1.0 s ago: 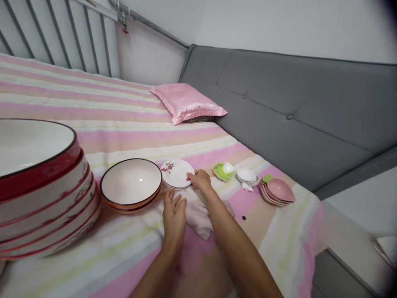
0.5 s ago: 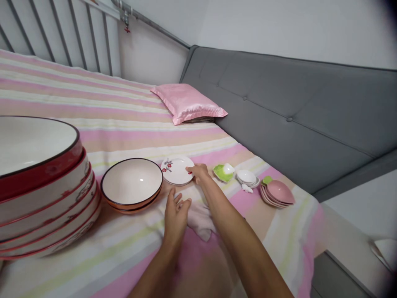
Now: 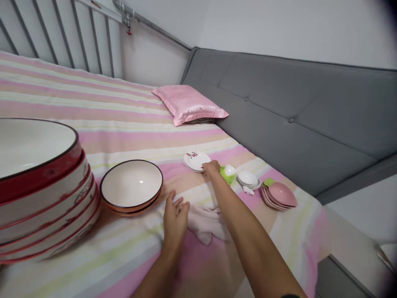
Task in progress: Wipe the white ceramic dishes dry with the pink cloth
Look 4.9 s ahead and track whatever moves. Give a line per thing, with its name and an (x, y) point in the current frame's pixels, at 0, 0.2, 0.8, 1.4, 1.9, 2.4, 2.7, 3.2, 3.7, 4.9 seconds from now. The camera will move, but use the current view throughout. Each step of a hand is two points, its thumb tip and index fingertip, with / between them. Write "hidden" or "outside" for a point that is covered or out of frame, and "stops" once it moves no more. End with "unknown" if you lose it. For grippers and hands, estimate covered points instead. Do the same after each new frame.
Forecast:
small white plate with red flowers: (197, 160) (195, 165) (189, 188) (185, 191) (192, 197) (194, 203) (193, 208) (194, 207) (197, 203) (196, 204)
pale pink cloth: (206, 223) (206, 223) (206, 223) (212, 220) (220, 194) (206, 194) (197, 195) (202, 194) stops
left hand: (185, 201)/(175, 191) (185, 201)/(174, 191) (174, 190)/(178, 183) (174, 192)/(177, 184) (181, 193)/(185, 188) (197, 207)/(191, 191) (198, 209)/(193, 192) (207, 211)/(195, 188) stops

